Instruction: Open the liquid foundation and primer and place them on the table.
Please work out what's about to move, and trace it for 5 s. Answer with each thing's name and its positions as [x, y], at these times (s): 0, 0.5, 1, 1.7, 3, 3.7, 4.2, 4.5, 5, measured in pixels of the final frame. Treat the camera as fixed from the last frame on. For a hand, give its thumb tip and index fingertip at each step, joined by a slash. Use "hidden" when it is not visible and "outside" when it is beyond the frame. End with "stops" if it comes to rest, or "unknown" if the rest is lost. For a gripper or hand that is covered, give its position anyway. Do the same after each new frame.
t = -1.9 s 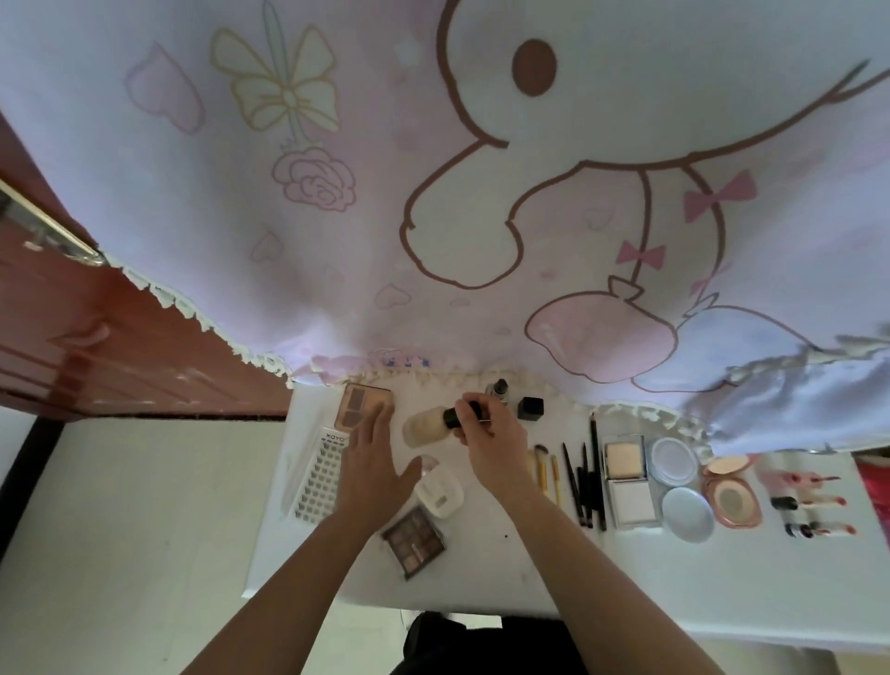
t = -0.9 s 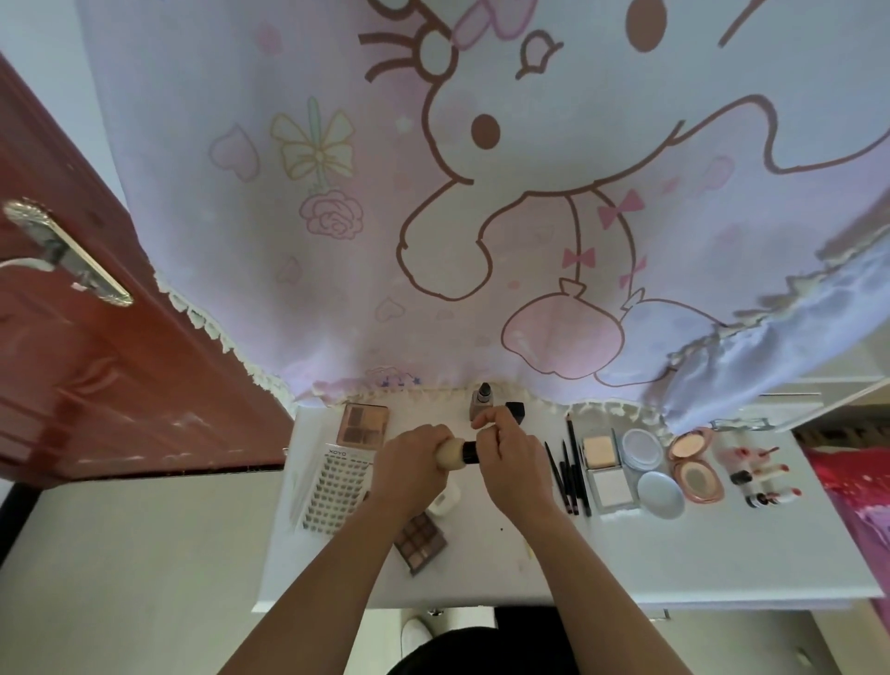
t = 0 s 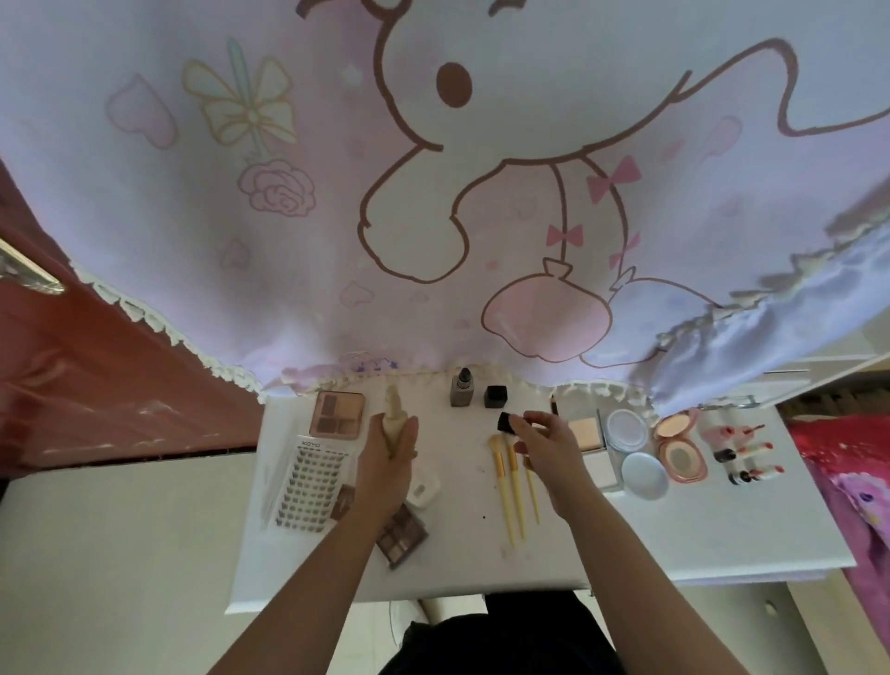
beige liquid foundation bottle: [395, 425] [457, 423] [470, 408] stops
white primer bottle: [423, 486] hidden hidden [417, 479] [465, 440] [463, 456] [460, 457] [469, 459] [472, 452]
shiny metallic primer cap: [397, 460] [397, 460] [397, 460] [399, 460] [433, 428] [429, 450] [423, 448] [437, 447] [437, 442]
left hand: [416, 420]/[408, 425] [463, 440]/[453, 419] [467, 426]/[459, 402] [365, 504]/[371, 482] [412, 397]/[433, 418] [425, 408]/[426, 434] [418, 417]/[420, 457] [427, 437]/[437, 436] [426, 442]/[439, 435]
right hand: [514, 418]/[521, 419] [505, 421]/[518, 404] [502, 428]/[515, 420] [419, 490]/[437, 467] [483, 422]/[462, 432] [477, 438]/[461, 439] [477, 433]/[452, 445] [484, 433]/[460, 450] [488, 430]/[464, 447]

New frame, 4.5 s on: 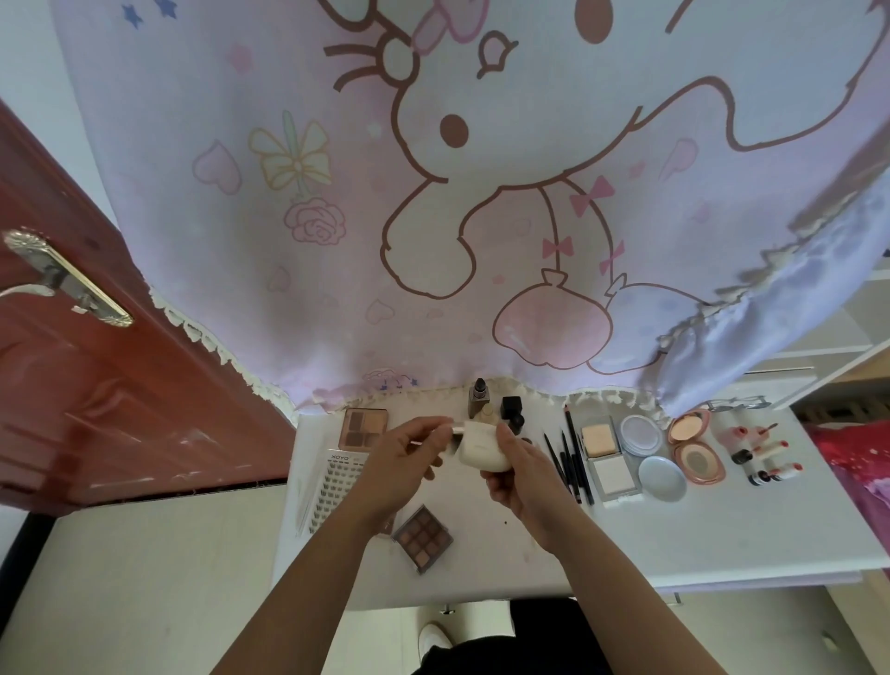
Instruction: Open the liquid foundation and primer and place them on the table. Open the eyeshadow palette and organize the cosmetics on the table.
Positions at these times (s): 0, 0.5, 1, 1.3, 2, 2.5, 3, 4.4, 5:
white primer bottle: [484, 447] [487, 442] [493, 424] [456, 437] [457, 434] [455, 416] stops
shiny metallic primer cap: [455, 437] [454, 433] [405, 428] [400, 441] [415, 436] [426, 421] [433, 419] stops
dark nine-pan eyeshadow palette: [423, 539] [423, 539] [423, 539] [423, 539] [423, 539] [423, 539] [423, 539] [409, 466] [409, 460]
left hand: [445, 427]/[455, 428] [445, 432]/[456, 428] [398, 409]/[405, 432] [396, 435]/[401, 436] [420, 429]/[410, 441] [427, 415]/[426, 420] [397, 442]/[402, 444] [407, 438]/[426, 453] [416, 430]/[434, 441]
right hand: [497, 424]/[476, 443] [501, 422]/[480, 440] [486, 435]/[488, 427] [448, 448]/[463, 435] [452, 454]/[472, 439] [456, 433]/[463, 436] [431, 482]/[446, 463] [401, 508]/[419, 437] [394, 502]/[415, 433]

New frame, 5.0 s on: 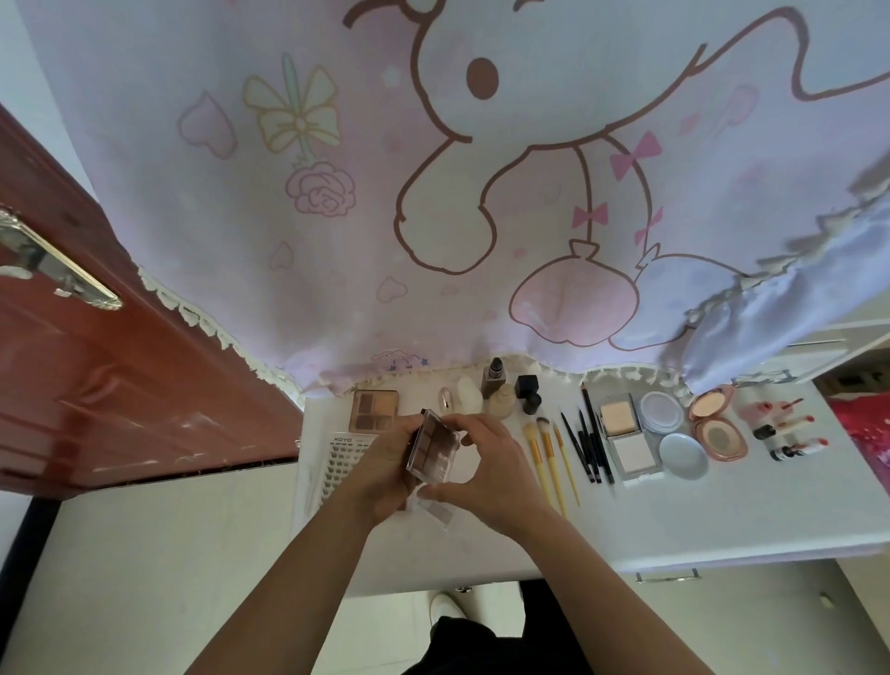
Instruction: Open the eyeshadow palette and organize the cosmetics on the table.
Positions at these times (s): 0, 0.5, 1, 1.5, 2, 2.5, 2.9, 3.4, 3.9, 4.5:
dark nine-pan eyeshadow palette: [431, 448] [405, 425] [441, 437] [502, 502] [511, 501] [519, 498] [518, 489] stops
white pastel eyeshadow palette: [437, 507] [437, 507] [437, 507] [437, 507] [437, 507] [437, 507] [437, 507] [436, 501] [430, 435] [437, 443]
left hand: [438, 417]/[456, 427] [377, 408]/[405, 406] [423, 438]/[428, 435] [480, 491]/[487, 486] [494, 506]/[493, 500] [493, 502]/[494, 498] [420, 523]/[419, 493] [367, 523]/[381, 495] [413, 408]/[443, 430] [431, 424]/[449, 418]
right hand: [418, 494]/[436, 420] [449, 471]/[456, 463] [524, 433]/[529, 406] [550, 466]/[538, 462] [556, 515]/[548, 495] [555, 516]/[540, 498] [500, 504]/[491, 481] [429, 526]/[442, 491] [431, 478]/[452, 425] [431, 482]/[447, 403]

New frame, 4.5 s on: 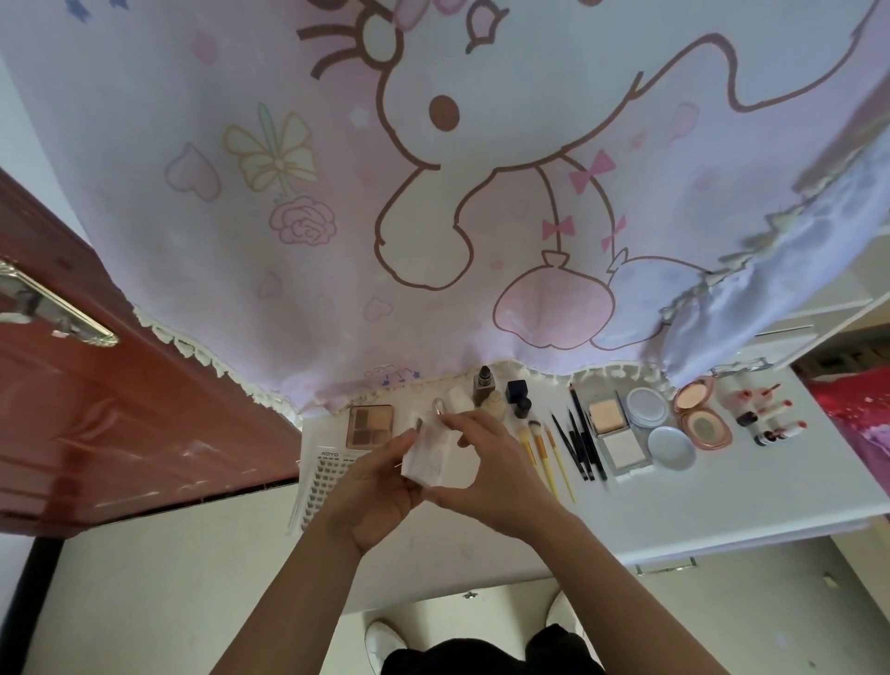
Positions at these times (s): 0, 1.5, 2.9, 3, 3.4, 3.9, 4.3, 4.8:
white pastel eyeshadow palette: [428, 452] [454, 492] [472, 509] [466, 508] [472, 517] stops
pink four-pan makeup palette: [370, 426] [370, 426] [370, 426] [370, 426] [370, 426] [371, 428] [372, 427] [363, 451]
left hand: [420, 435]/[439, 428] [435, 505]/[442, 493] [410, 509]/[409, 494] [381, 520]/[381, 503] [328, 548]/[329, 514] [326, 546]/[335, 510] [325, 544]/[335, 508] [336, 479]/[330, 468]
right hand: [424, 491]/[436, 414] [483, 486]/[484, 473] [487, 505]/[483, 491] [469, 506]/[465, 488] [396, 505]/[392, 478] [389, 455]/[377, 424] [378, 454]/[381, 427] [359, 479]/[379, 451]

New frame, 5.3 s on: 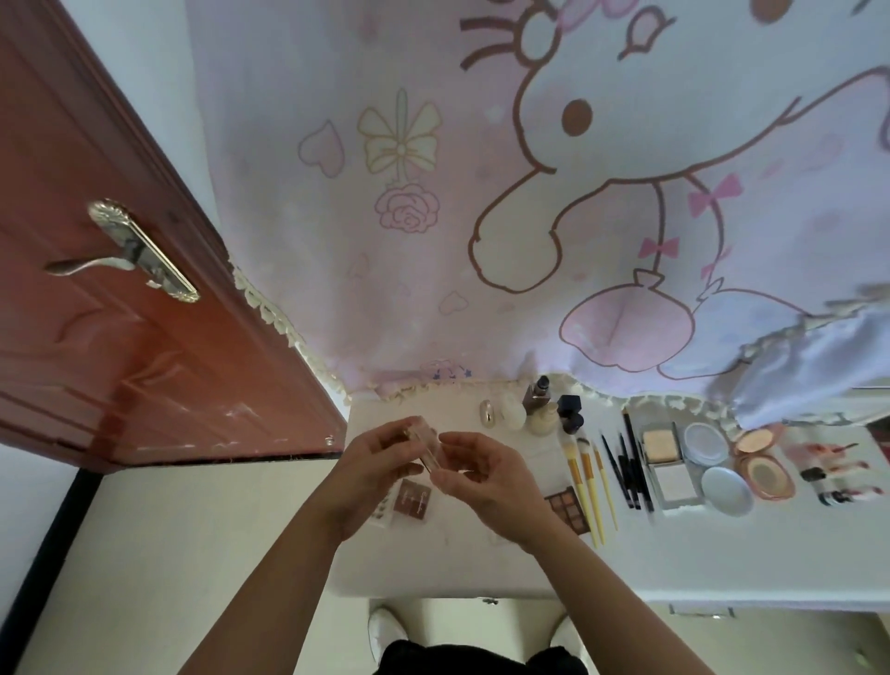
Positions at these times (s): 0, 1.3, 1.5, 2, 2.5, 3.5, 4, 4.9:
pink four-pan makeup palette: [426, 447] [472, 458] [479, 466] [473, 484] [488, 460] [468, 457] [462, 463] [459, 513]
left hand: [429, 444]/[435, 443] [479, 506]/[474, 420] [486, 514]/[485, 427] [497, 527]/[498, 441] [468, 470]/[460, 437] [480, 464]/[463, 427] [455, 468]/[476, 448] [449, 510]/[450, 500]
right hand: [430, 477]/[439, 439] [491, 458]/[479, 454] [479, 472]/[476, 455] [484, 475]/[481, 458] [516, 469]/[498, 442] [494, 478]/[492, 463] [528, 436]/[499, 438] [512, 517]/[511, 504]

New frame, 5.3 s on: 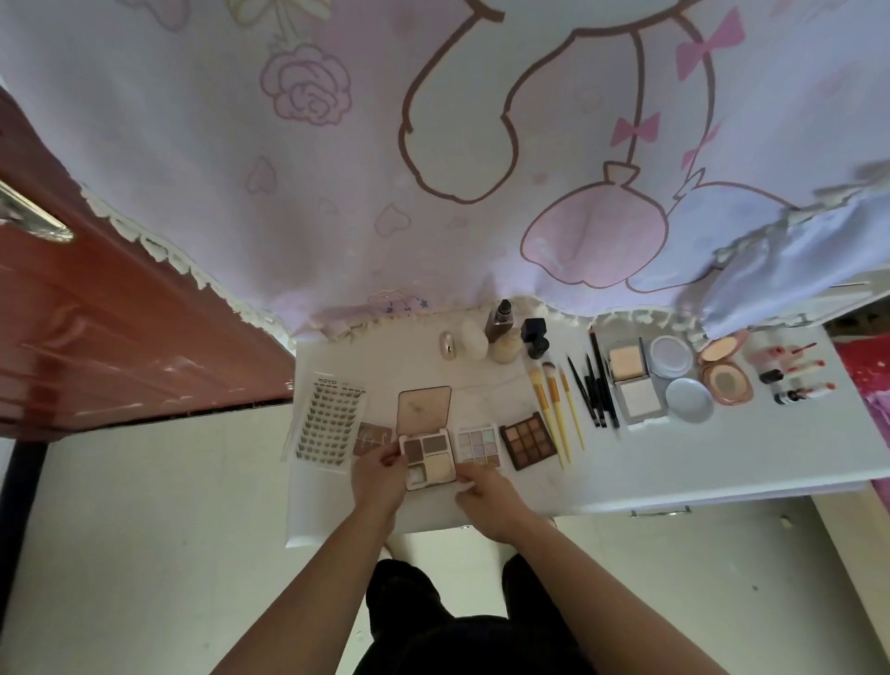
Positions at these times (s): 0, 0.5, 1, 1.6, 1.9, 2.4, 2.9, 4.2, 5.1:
small clear eyeshadow case with brown shades: [371, 440] [371, 440] [371, 440] [360, 412] [364, 418] [348, 390] [402, 414] [359, 450] [355, 458]
false eyelash tray: [330, 420] [330, 420] [320, 408] [309, 370] [322, 370] stops
left hand: [413, 451]/[413, 443] [401, 454]/[408, 446] [349, 437]/[337, 406] [309, 403]/[332, 366] [294, 402]/[327, 368] [326, 390]/[348, 374] [386, 440]/[392, 389] [340, 485]/[350, 423] [337, 470]/[365, 434]
right hand: [466, 494]/[453, 483] [471, 495]/[461, 493] [419, 470]/[405, 450] [348, 427]/[363, 407] [347, 418]/[371, 420] [364, 397]/[359, 389] [434, 435]/[427, 424] [353, 504]/[352, 467] [355, 522]/[348, 487]

